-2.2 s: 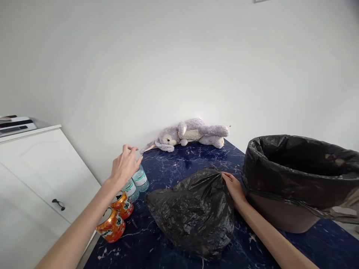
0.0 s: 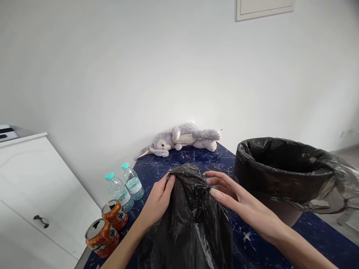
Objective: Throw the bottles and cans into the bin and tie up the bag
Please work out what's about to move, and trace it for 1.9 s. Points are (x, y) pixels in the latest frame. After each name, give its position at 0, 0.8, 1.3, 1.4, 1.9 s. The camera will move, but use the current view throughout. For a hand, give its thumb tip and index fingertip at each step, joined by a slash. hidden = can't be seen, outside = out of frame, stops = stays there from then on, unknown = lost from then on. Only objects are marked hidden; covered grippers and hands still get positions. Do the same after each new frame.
loose black plastic bag: (190, 223) (195, 226) (188, 229) stops
left hand: (175, 175)/(182, 174) (180, 192)/(185, 189) (203, 250)/(204, 221) (199, 254)/(199, 224) (182, 240)/(182, 221)
right hand: (211, 188)/(206, 176) (204, 172)/(206, 182) (206, 174)/(206, 177) (208, 177)/(208, 178) (204, 190)/(200, 183)

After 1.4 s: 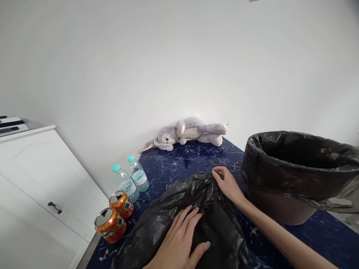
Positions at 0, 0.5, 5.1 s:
left hand: (205, 244)/(204, 216) (187, 230)/(186, 212) (149, 238)/(152, 224)
right hand: (213, 170)/(214, 171) (210, 183)/(205, 176) (244, 260)/(229, 228)

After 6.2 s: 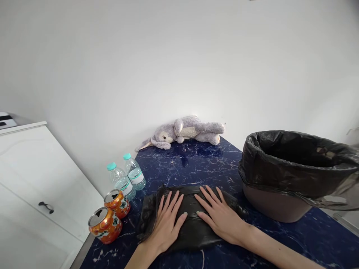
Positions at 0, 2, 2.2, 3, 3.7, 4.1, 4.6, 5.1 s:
loose black plastic bag: (190, 217) (198, 207) (205, 207) (221, 195) (211, 188) (215, 173) (215, 172) (222, 161)
left hand: (184, 216)/(185, 195) (168, 237)/(168, 222) (184, 232)/(182, 208) (221, 223)/(223, 196) (179, 213)/(183, 207) (178, 213)/(182, 209) stops
right hand: (199, 215)/(194, 195) (203, 218)/(200, 229) (217, 217)/(215, 227) (211, 216)/(206, 197) (201, 199)/(204, 184) (204, 181)/(206, 172) (189, 187)/(195, 175) (203, 172)/(209, 166)

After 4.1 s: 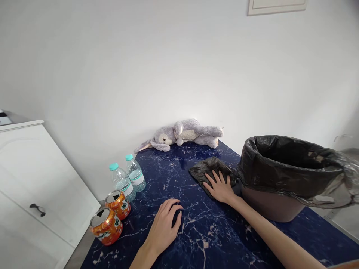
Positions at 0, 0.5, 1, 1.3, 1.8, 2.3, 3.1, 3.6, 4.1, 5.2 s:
loose black plastic bag: (215, 175) (214, 174) (220, 163) (225, 160) (232, 162) stops
left hand: (180, 213)/(184, 210) (178, 213)/(182, 213) (178, 213)/(182, 212) (178, 212)/(182, 212) (179, 211)/(182, 210) (177, 232)/(180, 210) (178, 246)/(179, 219) (177, 243)/(179, 218) (176, 244)/(179, 219) (175, 247)/(178, 223)
right hand: (203, 183)/(206, 174) (190, 188)/(195, 177) (203, 174)/(208, 168) (209, 170)/(214, 166) (203, 187)/(205, 178) (206, 209)/(205, 191) (213, 232)/(210, 206) (216, 229)/(212, 206) (217, 229)/(212, 207) (272, 175)/(274, 165)

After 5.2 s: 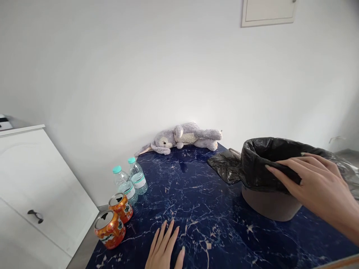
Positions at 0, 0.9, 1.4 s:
small bin with black liner: (280, 179) (193, 181) (193, 181)
right hand: (271, 174)/(272, 165) (202, 184)/(215, 150) (207, 206)/(215, 170)

